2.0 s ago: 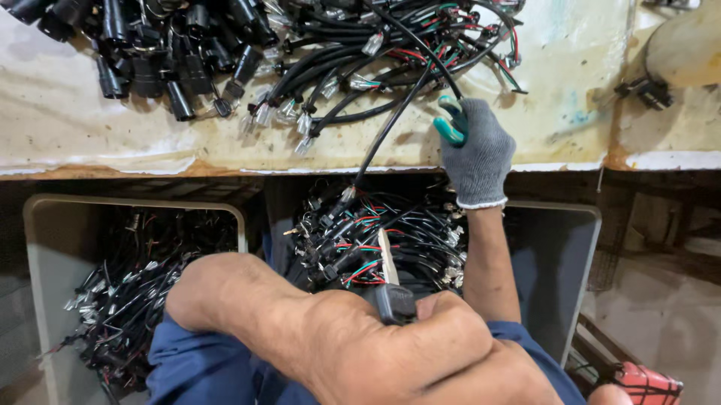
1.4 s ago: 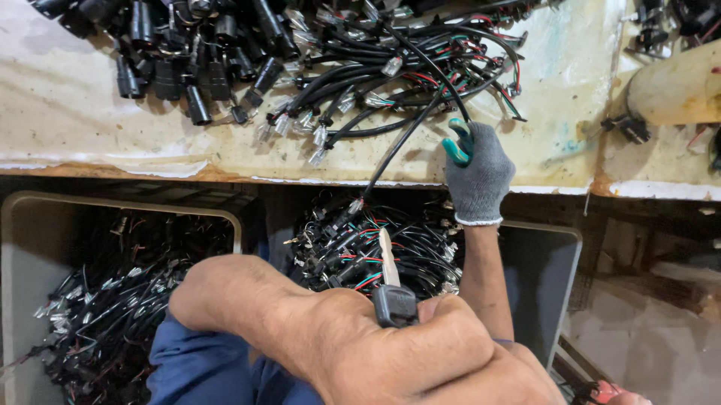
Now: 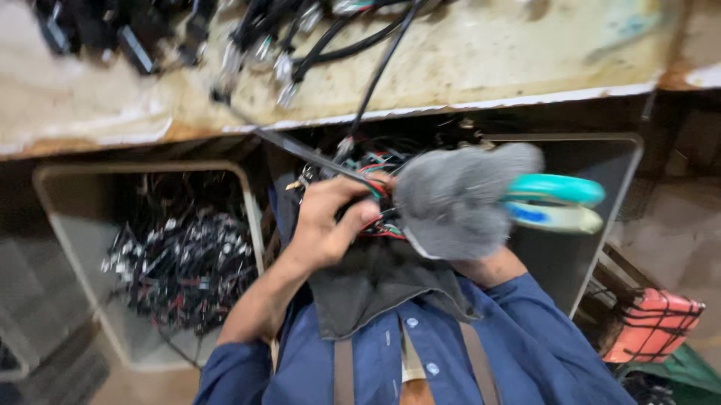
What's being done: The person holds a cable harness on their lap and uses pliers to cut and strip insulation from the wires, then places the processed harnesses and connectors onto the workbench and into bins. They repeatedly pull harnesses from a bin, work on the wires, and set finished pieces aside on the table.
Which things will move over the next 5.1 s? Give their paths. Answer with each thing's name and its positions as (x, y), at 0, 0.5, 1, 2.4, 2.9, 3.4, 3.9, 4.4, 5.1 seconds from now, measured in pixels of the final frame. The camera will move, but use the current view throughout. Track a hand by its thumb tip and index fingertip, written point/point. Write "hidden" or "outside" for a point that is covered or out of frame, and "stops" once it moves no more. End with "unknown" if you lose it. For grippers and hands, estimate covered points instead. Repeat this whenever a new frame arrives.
teal-handled pliers: (530, 202) (401, 49) (542, 52) (541, 155) (495, 114) (458, 81) (493, 185) (532, 157) (537, 11)
black ignition switch with key: (366, 200) (324, 225) hidden hidden hidden hidden hidden hidden hidden
black cable harness: (299, 149) (393, 200) hidden hidden hidden hidden hidden hidden hidden
black ignition switch with key: hidden hidden hidden (370, 203) (331, 249) hidden hidden hidden hidden
black cable harness: hidden (370, 66) (365, 34) (348, 97) (401, 230) hidden hidden hidden hidden
black cable harness: hidden hidden hidden hidden hidden outside (455, 63) (312, 105) hidden
left hand: (374, 205)/(382, 184) (356, 240)/(362, 205) (201, 17)/outside (390, 219)/(394, 176) (325, 210)/(347, 167) unknown
right hand: (409, 185)/(407, 172) (396, 12)/(385, 1) (482, 46)/(500, 23) (419, 150)/(424, 138) unknown

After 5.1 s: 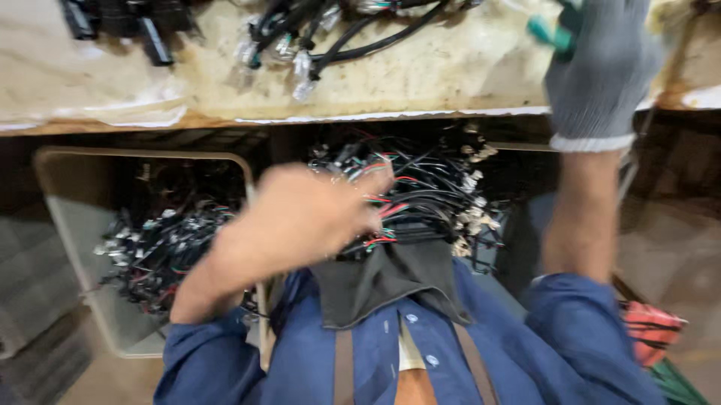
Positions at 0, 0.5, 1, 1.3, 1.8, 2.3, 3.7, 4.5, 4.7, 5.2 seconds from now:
teal-handled pliers: (554, 32) (473, 75) (634, 159) (496, 176) (515, 179) (595, 182) (485, 84) (471, 93) (503, 95) (527, 142)
black ignition switch with key: hidden hidden (181, 21) (371, 157) (391, 175) (394, 184) hidden hidden hidden hidden
black cable harness: hidden (493, 23) (481, 48) (471, 67) (451, 85) (452, 94) hidden hidden hidden hidden
black ignition switch with key: hidden hidden hidden hidden hidden hidden hidden hidden (262, 15) (397, 239)
black cable harness: hidden hidden hidden hidden hidden hidden (427, 12) (407, 40) (439, 29) (497, 52)
right hand: (576, 36)/(567, 25) (483, 85)/(501, 66) (651, 149)/(611, 123) (491, 141)/(467, 140) (434, 173)/(444, 168) (481, 155)/(472, 164) (473, 76)/(504, 58) (486, 105)/(514, 46) (490, 94)/(525, 48) (475, 136)/(496, 100)

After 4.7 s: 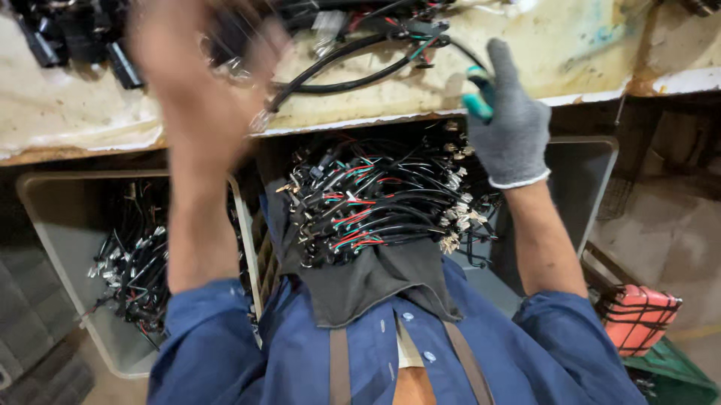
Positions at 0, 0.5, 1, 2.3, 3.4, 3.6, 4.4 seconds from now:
teal-handled pliers: (479, 97) (504, 142) (434, 189) (435, 102) (418, 183) (417, 203) (542, 184)
black ignition switch with key: (231, 39) (382, 248) (364, 192) hidden hidden hidden hidden
black cable harness: (411, 36) (467, 57) (347, 105) hidden hidden hidden hidden
black ignition switch with key: hidden hidden hidden hidden (348, 184) (356, 179) (358, 204)
black cable harness: hidden hidden hidden (364, 60) (295, 206) (270, 234) (294, 174)
left hand: (254, 38)/(237, 13) (388, 268)/(408, 239) (385, 200)/(381, 167) outside (361, 176)/(372, 170) (362, 175)/(373, 170) (363, 207)/(379, 192)
right hand: (466, 96)/(495, 50) (454, 139)/(471, 103) (391, 189)/(387, 166) (444, 111)/(452, 89) (383, 180)/(377, 175) (386, 185)/(382, 174) (415, 180)/(421, 154)

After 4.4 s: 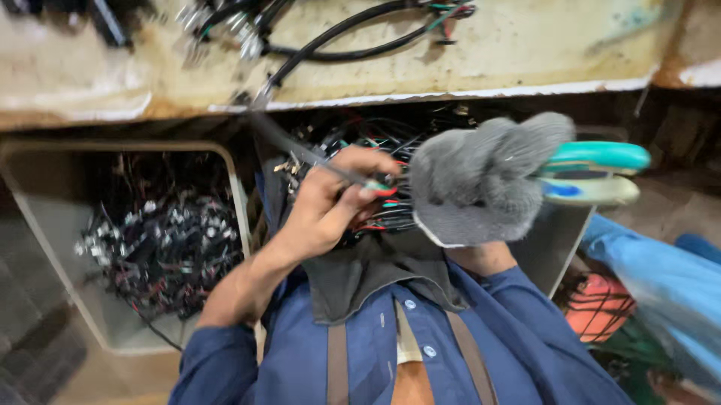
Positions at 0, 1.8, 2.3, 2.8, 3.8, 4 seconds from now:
teal-handled pliers: (569, 174) (439, 66) (395, 227) (366, 205) (469, 148) (488, 139)
black ignition switch with key: hidden hidden (357, 163) (329, 188) (341, 203) (343, 206)
black cable harness: hidden (344, 17) (338, 60) (311, 84) (472, 219) (429, 230)
right hand: (429, 163)/(438, 134) (433, 68)/(437, 29) (388, 178)/(378, 170) (371, 197)/(375, 173) (462, 68)/(463, 59) (470, 140)/(494, 129)

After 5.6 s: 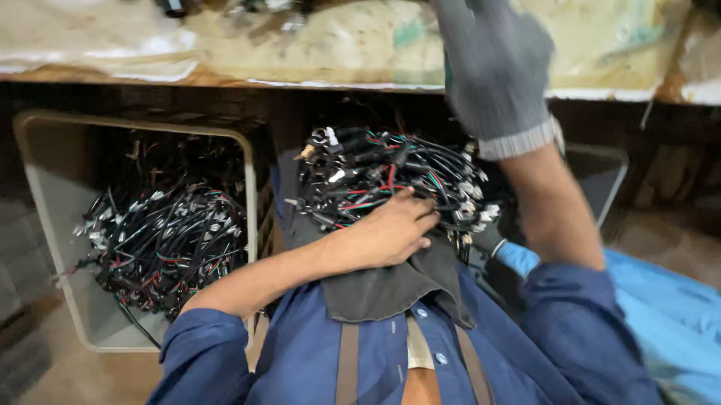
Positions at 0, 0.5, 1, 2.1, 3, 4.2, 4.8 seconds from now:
teal-handled pliers: hidden (442, 91) (495, 66) (584, 155) (476, 83) (576, 123) (450, 93)
black ignition switch with key: hidden hidden outside (393, 183) hidden hidden hidden
black cable harness: hidden outside outside (359, 75) hidden hidden hidden
black cable harness: hidden hidden hidden hidden (440, 6) (359, 94) hidden
right hand: (460, 39)/(445, 11) (448, 84)/(458, 68) (472, 70)/(492, 66) (429, 147)/(435, 139) (471, 87)/(498, 80) (431, 131)/(443, 111) (452, 80)/(460, 54)

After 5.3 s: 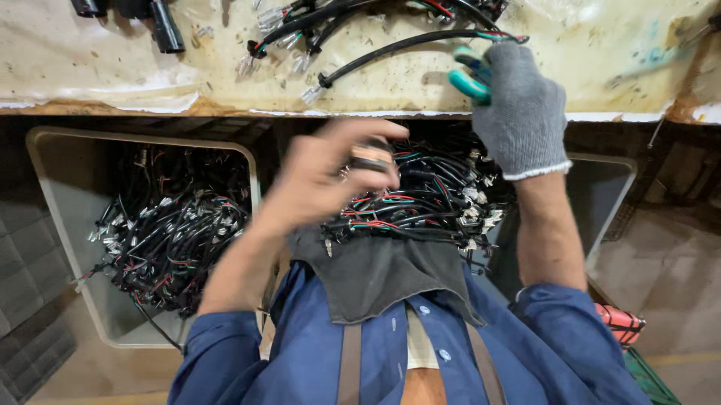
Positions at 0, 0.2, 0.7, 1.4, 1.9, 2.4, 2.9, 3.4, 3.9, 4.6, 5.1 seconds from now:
teal-handled pliers: (471, 78) (543, 44) (463, 138) (644, 241) (605, 212) (537, 122) (460, 89) (463, 69) (492, 82) (509, 201) (625, 75)
black ignition switch with key: (366, 158) (393, 163) (388, 145) (400, 175) (401, 195) (344, 219) hidden hidden hidden hidden hidden
black cable harness: (406, 43) (408, 40) (386, 53) (384, 81) (367, 97) hidden hidden hidden hidden hidden hidden
black ignition switch with key: hidden hidden hidden hidden hidden hidden hidden hidden (210, 19) (373, 179) (403, 222)
black cable harness: hidden hidden hidden hidden hidden hidden hidden (429, 5) outside (345, 82) (367, 116)
left hand: (349, 143)/(362, 116) (406, 174)/(418, 156) (410, 160)/(411, 135) (421, 169)/(422, 136) (422, 211)/(431, 169) (312, 117)/(310, 97) (242, 38)/(229, 23) (220, 2)/(195, 1) (244, 5)/outside (389, 186)/(395, 166) (400, 210)/(408, 160)
right hand: (478, 87)/(489, 66) (488, 66)/(505, 46) (436, 136)/(451, 126) (463, 188)/(483, 173) (446, 166)/(464, 147) (494, 129)/(504, 117) (445, 91)/(451, 57) (469, 76)/(482, 56) (490, 71)/(507, 53) (431, 163)/(443, 150) (469, 105)/(486, 89)

